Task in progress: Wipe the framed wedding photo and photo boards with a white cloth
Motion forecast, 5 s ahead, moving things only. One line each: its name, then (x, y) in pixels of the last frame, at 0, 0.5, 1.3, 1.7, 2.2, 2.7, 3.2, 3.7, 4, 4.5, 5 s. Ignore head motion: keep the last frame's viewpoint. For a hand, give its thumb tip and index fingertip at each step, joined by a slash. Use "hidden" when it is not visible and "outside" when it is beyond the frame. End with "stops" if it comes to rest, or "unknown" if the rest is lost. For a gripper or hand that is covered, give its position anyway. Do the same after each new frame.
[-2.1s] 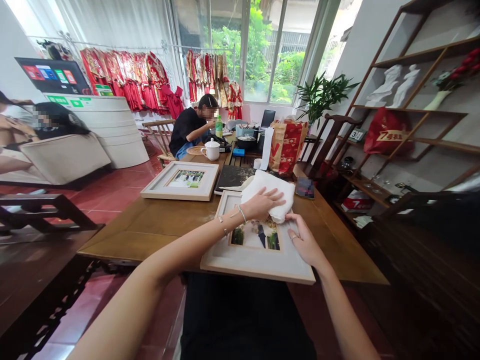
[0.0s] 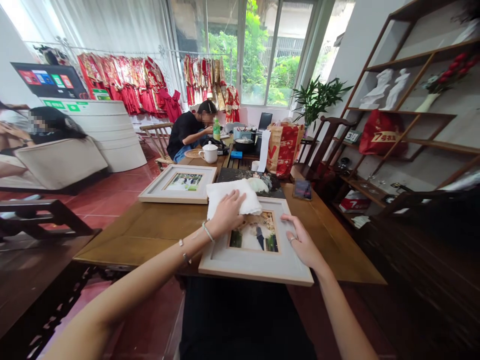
white cloth: (232, 200) (243, 252) (230, 223) (220, 254) (222, 214) (235, 246) (241, 217) (252, 205) (259, 252) (249, 217) (261, 240)
left hand: (237, 214)/(245, 196) (238, 287)/(268, 252) (242, 245)/(246, 227) (223, 292)/(243, 249) (227, 233)/(240, 214) (238, 273)/(259, 245) (245, 235)/(258, 217) (255, 223)/(267, 211) (267, 275)/(279, 254) (261, 243)/(266, 220) (274, 262)/(278, 245)
right hand: (288, 233)/(281, 218) (288, 233)/(281, 218) (288, 233)/(281, 218) (287, 234)/(279, 219) (281, 231)/(274, 215) (279, 229)/(271, 217) (282, 232)/(276, 223) (282, 231)/(275, 219) (278, 227)/(274, 210) (279, 229)/(273, 210) (282, 223)/(275, 211)

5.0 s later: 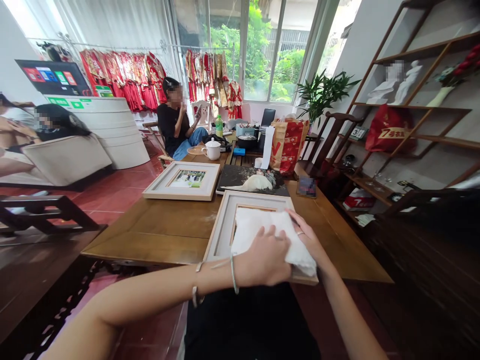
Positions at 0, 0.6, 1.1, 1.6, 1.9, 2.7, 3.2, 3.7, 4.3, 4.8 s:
white cloth: (271, 240) (241, 223) (229, 205) (231, 234) (237, 206) (256, 217) (272, 203) (261, 261) (260, 209) (269, 275)
left hand: (287, 263)/(289, 245) (246, 243)/(260, 223) (234, 224)/(248, 210) (235, 259)/(252, 233) (246, 215)/(255, 201) (261, 241)/(279, 215) (284, 222)/(292, 207) (271, 294)/(289, 263) (268, 229)/(280, 209) (283, 314)/(295, 274)
right hand: (293, 222)/(284, 210) (294, 228)/(288, 210) (292, 229)/(285, 211) (291, 230)/(284, 212) (290, 230)/(281, 211) (295, 229)/(287, 209) (295, 227)/(296, 205) (293, 227)/(290, 209) (292, 231)/(285, 209) (291, 231)/(284, 210)

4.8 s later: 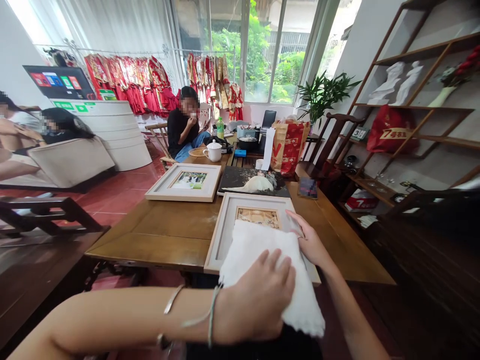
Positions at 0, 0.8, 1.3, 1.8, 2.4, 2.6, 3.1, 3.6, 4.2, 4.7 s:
white cloth: (270, 272) (252, 208) (282, 262) (271, 196) (271, 235) (281, 261) (255, 200) (270, 250) (243, 201) (237, 245)
left hand: (284, 308)/(295, 271) (262, 228)/(269, 209) (293, 298)/(308, 268) (270, 212)/(288, 204) (283, 254)/(290, 238) (301, 297)/(308, 267) (264, 217)/(277, 201) (287, 281)/(296, 252) (250, 217)/(261, 200) (244, 271)/(262, 242)

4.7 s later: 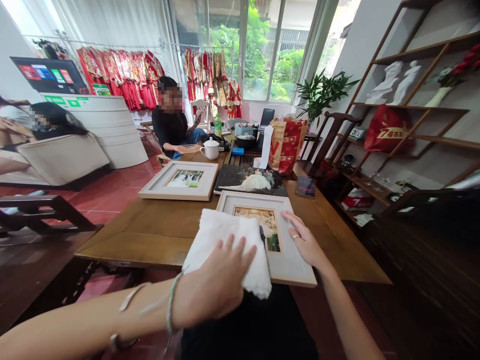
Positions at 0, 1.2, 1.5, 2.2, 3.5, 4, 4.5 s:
white cloth: (227, 252) (261, 271) (212, 231) (158, 232) stops
framed wedding photo: (257, 232) (250, 230) (253, 233) (252, 231) hidden hidden (188, 171)
left hand: (233, 283)/(255, 248) (254, 306)/(291, 282) (203, 259)/(241, 232) (211, 247)/(210, 234) unknown
right hand: (289, 228)/(280, 213) (281, 229)/(273, 215) (284, 232)/(278, 213) (286, 232)/(280, 210) (325, 236)/(325, 219) (328, 237)/(328, 222) (330, 236)/(330, 220)

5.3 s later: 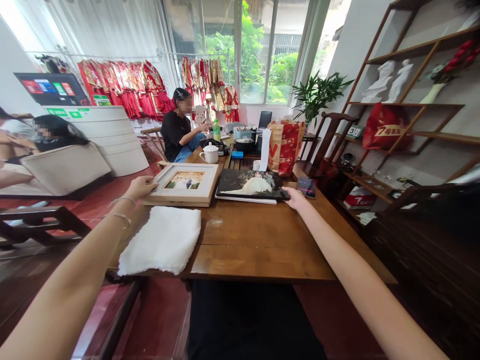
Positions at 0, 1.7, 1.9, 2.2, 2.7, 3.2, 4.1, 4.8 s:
black wedding photo board: (252, 184) (262, 179) (264, 175) (264, 176) (258, 181) (253, 187) (253, 190) (256, 191)
white wedding photo board: (246, 199) (253, 195) (254, 198) (257, 203) (252, 240) (255, 244) (262, 242) (268, 240)
left hand: (162, 177)/(160, 174) (245, 184)/(245, 186) unknown
right hand: (285, 181)/(283, 181) (294, 185)/(298, 186) (295, 184)/(300, 184) (294, 183)/(299, 184) (285, 187)/(289, 188) (278, 188)/(282, 190) (277, 189)/(282, 192) (279, 193)/(285, 197)

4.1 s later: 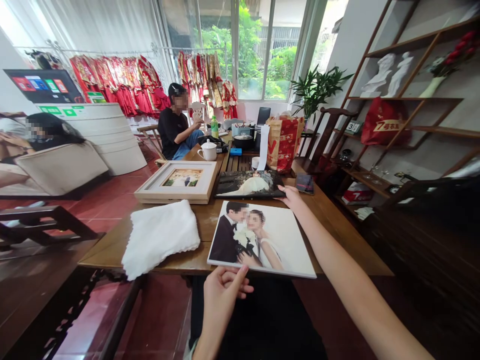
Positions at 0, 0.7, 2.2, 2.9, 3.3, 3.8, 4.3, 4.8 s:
white cloth: (161, 236) (161, 236) (173, 219) (207, 222) (225, 205) (228, 202) (231, 239) (238, 213)
white wedding photo board: (260, 237) (266, 235) (255, 229) (259, 235) (260, 234) stops
left hand: (249, 265)/(242, 273) (252, 268)/(251, 249) (169, 237)/(174, 220) (203, 245)/(214, 223) (218, 227)/(237, 205) (236, 216)/(245, 198) (235, 272)/(257, 235) (250, 233)/(257, 211)
right hand: (275, 184)/(280, 187) (278, 188)/(284, 192) (283, 217)/(290, 205) (280, 226)/(279, 218) (280, 228)/(277, 220) (278, 227)/(273, 218) (279, 228)/(274, 218) (291, 217)/(285, 207)

